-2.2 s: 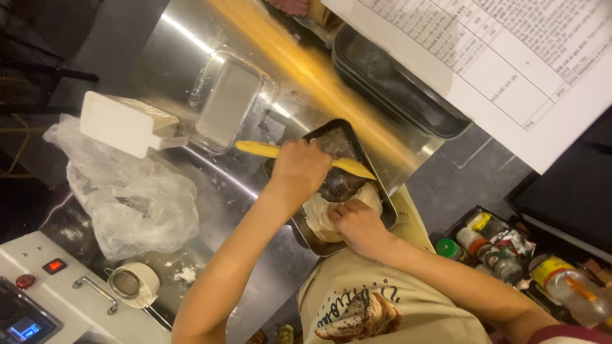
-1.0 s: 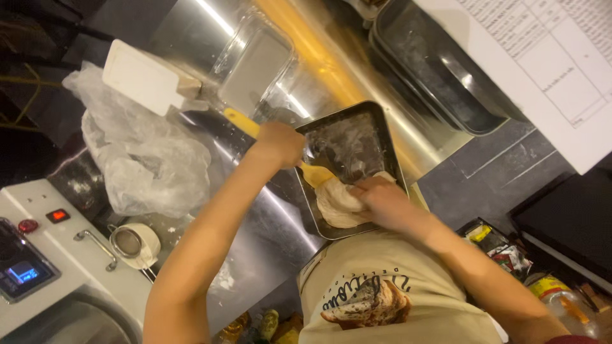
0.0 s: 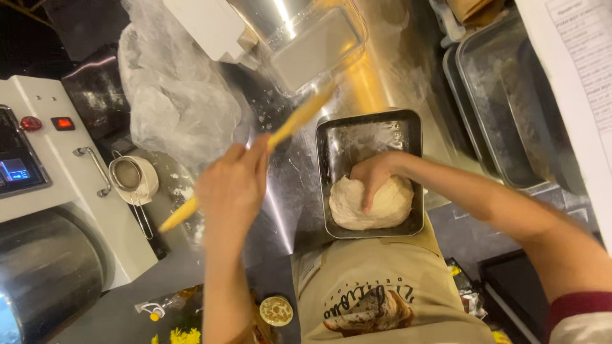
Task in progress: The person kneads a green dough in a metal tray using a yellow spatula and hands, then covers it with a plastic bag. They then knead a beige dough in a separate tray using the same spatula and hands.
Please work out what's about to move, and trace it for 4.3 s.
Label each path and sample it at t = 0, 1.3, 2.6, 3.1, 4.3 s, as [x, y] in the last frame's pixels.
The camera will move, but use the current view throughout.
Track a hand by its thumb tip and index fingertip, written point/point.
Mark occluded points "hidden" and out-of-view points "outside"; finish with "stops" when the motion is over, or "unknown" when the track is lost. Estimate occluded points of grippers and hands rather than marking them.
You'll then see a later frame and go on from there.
yellow spatula: [254, 155] [289, 78] stops
beige dough: [371, 201] [341, 194] [349, 192] [348, 197] [350, 202]
dark rectangular metal tray: [370, 174] [370, 180] [370, 199] stops
left hand: [265, 156]/[265, 144] [298, 182]/[294, 186] [355, 202]/[330, 179] [331, 198]/[320, 188] [335, 220]/[322, 204]
right hand: [369, 215]/[357, 198] [344, 186]/[348, 182] [362, 195]/[363, 185] [350, 194]/[347, 196] [360, 195]/[352, 203]

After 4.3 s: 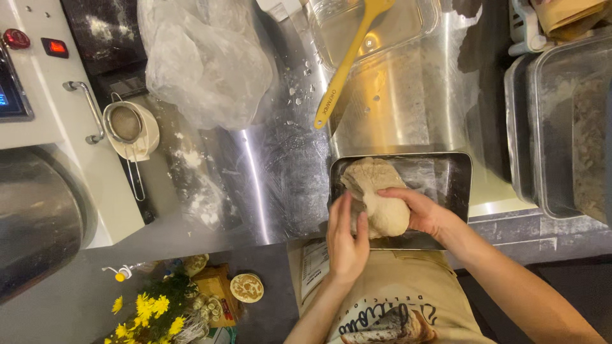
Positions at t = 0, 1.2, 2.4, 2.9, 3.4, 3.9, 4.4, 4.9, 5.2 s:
beige dough: [376, 197] [374, 198] [406, 196] [410, 168] [386, 151] [394, 140] [395, 121] [361, 166] [361, 179]
dark rectangular metal tray: [401, 201] [401, 201] [395, 181] [389, 167] [439, 163] stops
left hand: [365, 215]/[350, 195] [383, 232]/[371, 219] [334, 207]/[322, 192] [337, 205]/[304, 191] [337, 142]/[365, 134] [382, 143]/[382, 133] [372, 147]/[371, 145] [347, 181]/[345, 176] [351, 177]/[347, 174]
right hand: [384, 191]/[370, 196] [385, 218]/[375, 194] [418, 203]/[407, 181] [413, 176]/[401, 152] [382, 168]/[382, 131] [398, 123]/[387, 110] [385, 165]/[396, 127] [372, 188]/[367, 181] [370, 181]/[366, 176]

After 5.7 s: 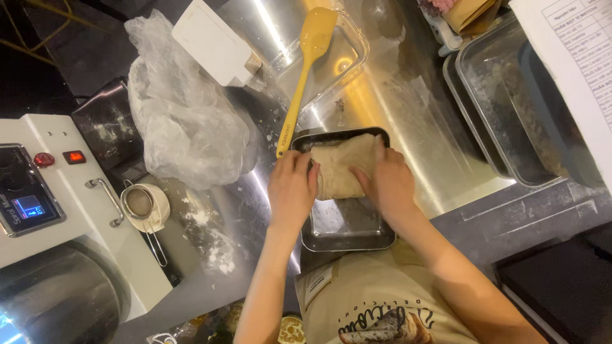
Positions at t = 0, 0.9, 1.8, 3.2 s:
beige dough: [344, 168] [353, 172] [345, 180] [361, 182]
dark rectangular metal tray: [344, 189] [381, 174] [369, 183] [376, 181]
left hand: [317, 166]/[306, 153] [324, 203]/[320, 204] [352, 193]/[325, 177] [359, 196]/[332, 176]
right hand: [351, 168]/[379, 136] [389, 203]/[392, 185] [374, 167]/[368, 151] [435, 163]/[426, 144]

